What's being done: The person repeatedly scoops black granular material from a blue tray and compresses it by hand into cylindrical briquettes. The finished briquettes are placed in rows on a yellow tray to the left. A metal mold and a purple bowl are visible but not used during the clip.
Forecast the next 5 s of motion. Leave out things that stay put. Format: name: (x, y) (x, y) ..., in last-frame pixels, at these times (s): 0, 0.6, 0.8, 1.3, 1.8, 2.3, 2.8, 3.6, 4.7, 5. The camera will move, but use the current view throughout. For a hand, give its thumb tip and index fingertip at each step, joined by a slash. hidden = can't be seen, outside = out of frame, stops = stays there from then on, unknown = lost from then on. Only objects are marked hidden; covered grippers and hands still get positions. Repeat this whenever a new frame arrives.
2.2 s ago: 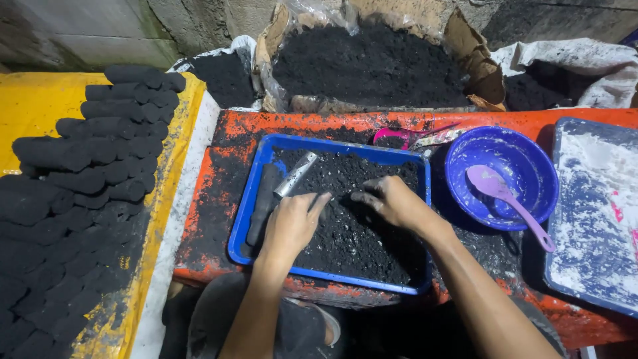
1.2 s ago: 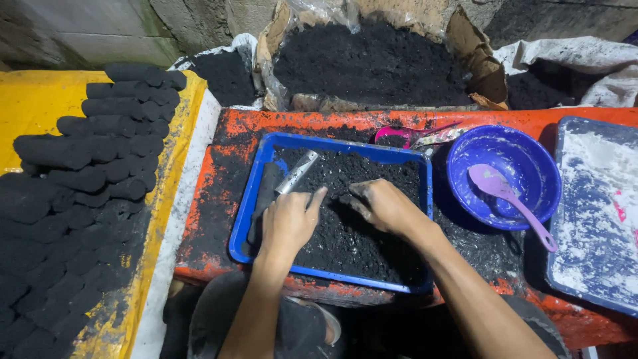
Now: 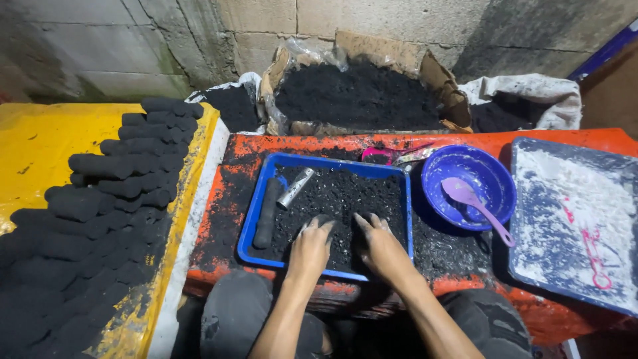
left hand: (332, 241)/(335, 223) (328, 236)/(313, 207) (318, 234)/(300, 210) (315, 238)/(309, 222) (339, 230)/(332, 214) (355, 229)/(347, 211) (342, 218)/(334, 213) (318, 220)/(312, 218) (329, 235)/(329, 219) (329, 238)/(330, 221)
right hand: (364, 256)/(359, 214) (370, 251)/(364, 220) (379, 254)/(373, 218) (393, 253)/(385, 228) (384, 245)/(380, 228) (356, 216)/(358, 211) (350, 222)/(350, 213) (371, 220)/(374, 201) (346, 248)/(341, 217) (349, 245)/(340, 219)

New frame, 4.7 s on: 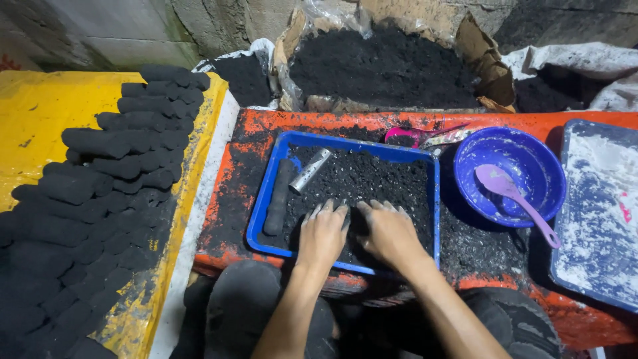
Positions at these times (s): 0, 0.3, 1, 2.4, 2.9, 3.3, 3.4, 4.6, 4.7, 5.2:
left hand: (346, 224)/(346, 207) (346, 228)/(347, 209) (345, 207)/(342, 200) (346, 204)/(340, 196) (351, 201)/(341, 199) (346, 208)/(336, 208) (342, 203)/(336, 196) (347, 209)/(337, 215) (344, 206)/(333, 215) (347, 227)/(342, 195)
right hand: (364, 240)/(360, 205) (367, 237)/(359, 208) (371, 198)/(374, 184) (373, 209)/(368, 201) (390, 204)/(392, 188) (387, 208)/(385, 189) (395, 212)/(395, 185) (378, 217)/(378, 186) (359, 235)/(368, 185) (352, 219)/(348, 193)

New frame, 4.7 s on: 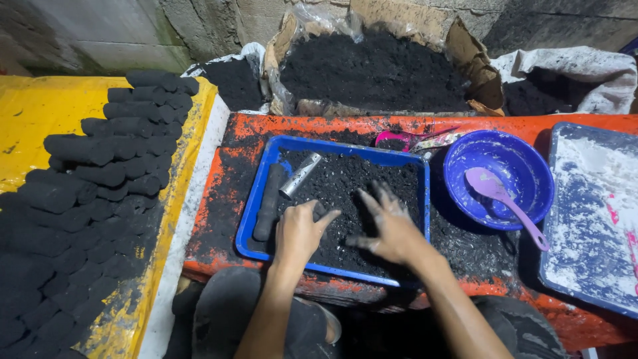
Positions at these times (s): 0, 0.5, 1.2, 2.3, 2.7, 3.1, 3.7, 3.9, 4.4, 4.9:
left hand: (333, 211)/(322, 221) (336, 232)/(332, 200) (331, 213)/(319, 208) (334, 229)/(327, 205) (318, 221)/(307, 203) (320, 219)/(313, 200) (321, 212)/(310, 201) (322, 205)/(315, 203) (330, 200)/(328, 196) (340, 203)/(325, 193)
right hand: (348, 241)/(358, 190) (343, 224)/(339, 198) (362, 197)/(369, 177) (376, 184)/(382, 175) (373, 189)/(374, 183) (366, 197)/(371, 184) (371, 205)/(371, 186) (360, 207)/(361, 190) (368, 201)/(367, 193) (345, 216)/(342, 199)

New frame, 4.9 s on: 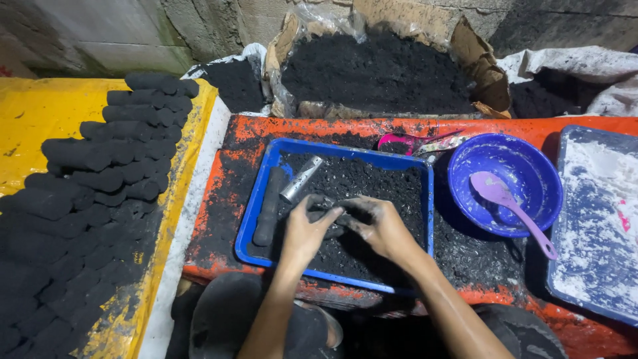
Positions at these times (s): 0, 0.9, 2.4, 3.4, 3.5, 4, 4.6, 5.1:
left hand: (340, 208)/(325, 198) (332, 231)/(333, 208) (336, 212)/(334, 206) (327, 229)/(322, 212) (329, 228)/(325, 210) (333, 214)/(322, 209) (337, 214)/(334, 192) (336, 202)/(334, 200)
right hand: (345, 222)/(342, 204) (353, 230)/(348, 200) (342, 219)/(335, 202) (343, 233)/(339, 205) (346, 232)/(338, 207) (360, 213)/(355, 204) (371, 199)/(367, 191) (368, 201)/(380, 182)

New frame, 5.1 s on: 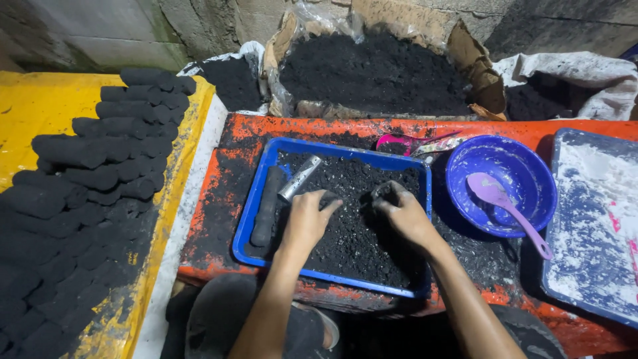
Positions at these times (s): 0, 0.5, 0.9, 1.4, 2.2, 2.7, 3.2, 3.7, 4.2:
left hand: (337, 204)/(334, 201) (342, 201)/(337, 195) (336, 199)/(334, 191) (347, 206)/(336, 213) (343, 225)/(346, 209) (346, 221)/(343, 204) (344, 200)/(335, 203) (347, 220)/(347, 203) (348, 214)/(344, 198)
right hand: (369, 202)/(381, 184) (373, 196)/(368, 199) (370, 205)/(369, 198) (362, 204)/(361, 196) (366, 219)/(361, 192) (375, 205)/(370, 191) (373, 214)/(381, 185) (361, 224)/(358, 195) (377, 208)/(375, 198)

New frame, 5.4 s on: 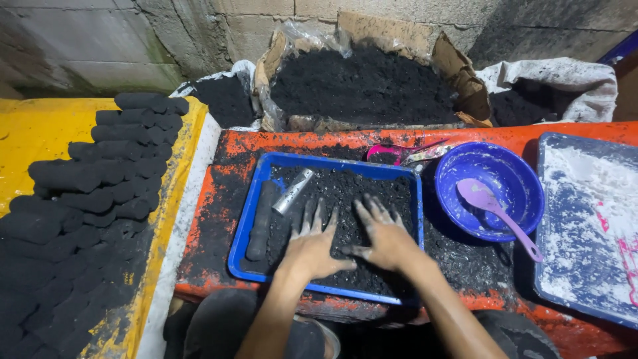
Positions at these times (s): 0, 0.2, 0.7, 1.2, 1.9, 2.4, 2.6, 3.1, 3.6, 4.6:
left hand: (367, 266)/(336, 210) (347, 257)/(338, 216) (330, 231)/(328, 213) (336, 213)/(324, 216) (331, 219)/(326, 211) (344, 220)/(325, 209) (342, 217)/(325, 205) (329, 209)/(310, 198) (335, 232)/(330, 213) (336, 235)/(338, 218)
right hand: (349, 252)/(354, 203) (347, 248)/(345, 212) (351, 255)/(356, 209) (365, 232)/(357, 206) (369, 209)/(370, 195) (338, 270)/(351, 209) (331, 262)/(334, 212) (348, 244)/(340, 207) (362, 206)/(364, 196) (388, 217)/(385, 199)

